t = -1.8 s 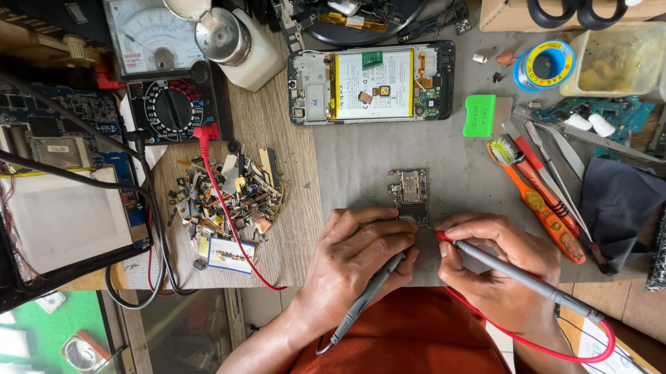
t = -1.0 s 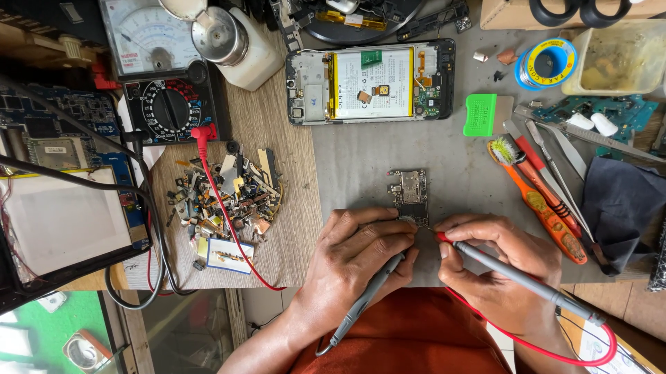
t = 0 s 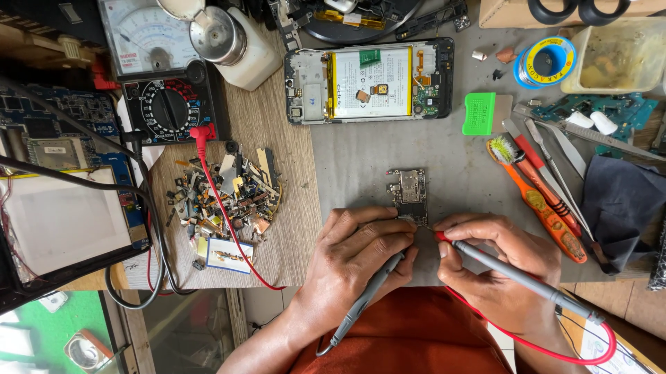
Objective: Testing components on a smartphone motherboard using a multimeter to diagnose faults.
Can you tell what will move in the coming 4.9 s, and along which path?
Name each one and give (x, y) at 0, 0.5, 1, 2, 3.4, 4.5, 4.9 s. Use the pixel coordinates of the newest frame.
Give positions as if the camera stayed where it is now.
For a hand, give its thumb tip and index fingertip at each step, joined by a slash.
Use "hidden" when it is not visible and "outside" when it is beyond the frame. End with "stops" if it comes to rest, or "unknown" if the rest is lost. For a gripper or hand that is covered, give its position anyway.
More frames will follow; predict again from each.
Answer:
red-tipped grey multimeter probe: (517, 275) (518, 276) (517, 275) (516, 276) (468, 228) (518, 248) (505, 247)
grey multimeter probe with black lead: (369, 291) (369, 290) (369, 291) (369, 292) (337, 295) (357, 279) (359, 277)
small smartphone motherboard: (409, 197) (409, 197) (409, 197) (409, 197) (424, 210) (416, 224) (416, 224)
left hand: (417, 245)/(412, 242) (415, 245)/(410, 242) (417, 243)/(410, 242) (417, 243)/(411, 243) (382, 249)/(372, 241) (401, 227)/(394, 219) (403, 226)/(394, 214)
right hand: (444, 242)/(450, 235) (445, 243)/(450, 236) (445, 242)/(451, 235) (444, 244)/(451, 236) (418, 222)/(445, 202) (455, 217)/(447, 204) (433, 218)/(444, 206)

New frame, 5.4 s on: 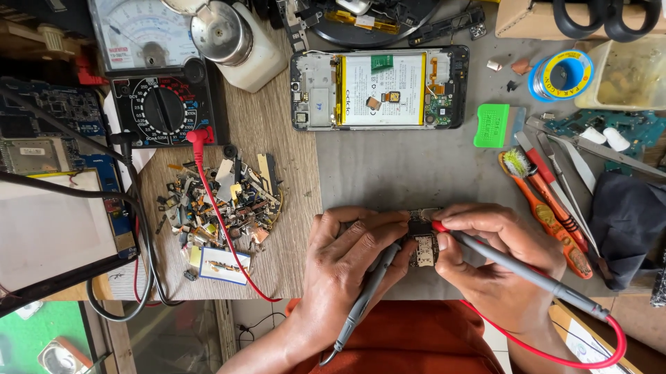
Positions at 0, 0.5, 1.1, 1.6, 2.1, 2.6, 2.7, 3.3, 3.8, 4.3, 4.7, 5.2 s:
red-tipped grey multimeter probe: (517, 268) (515, 266) (515, 266) (516, 266) (516, 266) (516, 267) (516, 266) (516, 265) (512, 261) (505, 264) (532, 271) (532, 253)
grey multimeter probe with black lead: (368, 291) (368, 292) (367, 291) (367, 290) (367, 290) (368, 290) (368, 290) (366, 290) (350, 294) (174, 359) (364, 309) (340, 283)
left hand: (412, 239)/(407, 228) (412, 238)/(405, 229) (411, 238)/(405, 229) (410, 236)/(405, 229) (411, 236)/(406, 229) (410, 235)/(405, 228) (410, 236)/(405, 229) (411, 236)/(405, 227) (397, 245)/(387, 225) (186, 269)/(203, 242) (411, 257)/(402, 239) (402, 237)/(393, 213)
right hand: (444, 235)/(449, 222) (441, 235)/(447, 224) (442, 234)/(449, 221) (441, 232)/(447, 221) (442, 234)/(448, 223) (442, 233)/(448, 221) (442, 233)/(448, 221) (441, 234)/(449, 221) (456, 232)/(455, 213) (461, 224)/(451, 221) (455, 238)/(458, 228) (466, 226)/(475, 209)

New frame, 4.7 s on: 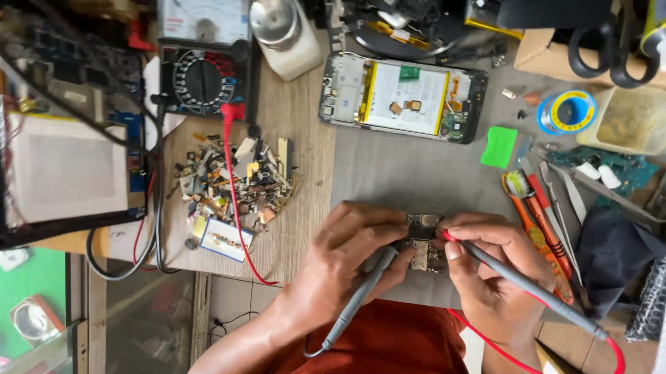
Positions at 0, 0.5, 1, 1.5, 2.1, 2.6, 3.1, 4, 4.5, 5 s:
red-tipped grey multimeter probe: (520, 282) (523, 265) (520, 278) (510, 278) (507, 276) stops
grey multimeter probe with black lead: (361, 293) (343, 265) (351, 271) (351, 274) (358, 271) stops
left hand: (411, 252)/(406, 233) (407, 231)/(401, 208) (396, 247)/(387, 209) (401, 238)/(403, 225) (404, 235)/(406, 222) stops
right hand: (454, 243)/(457, 235) (465, 233)/(476, 219) (460, 242)/(460, 236) (454, 238)/(449, 236) (449, 236)/(447, 232) stops

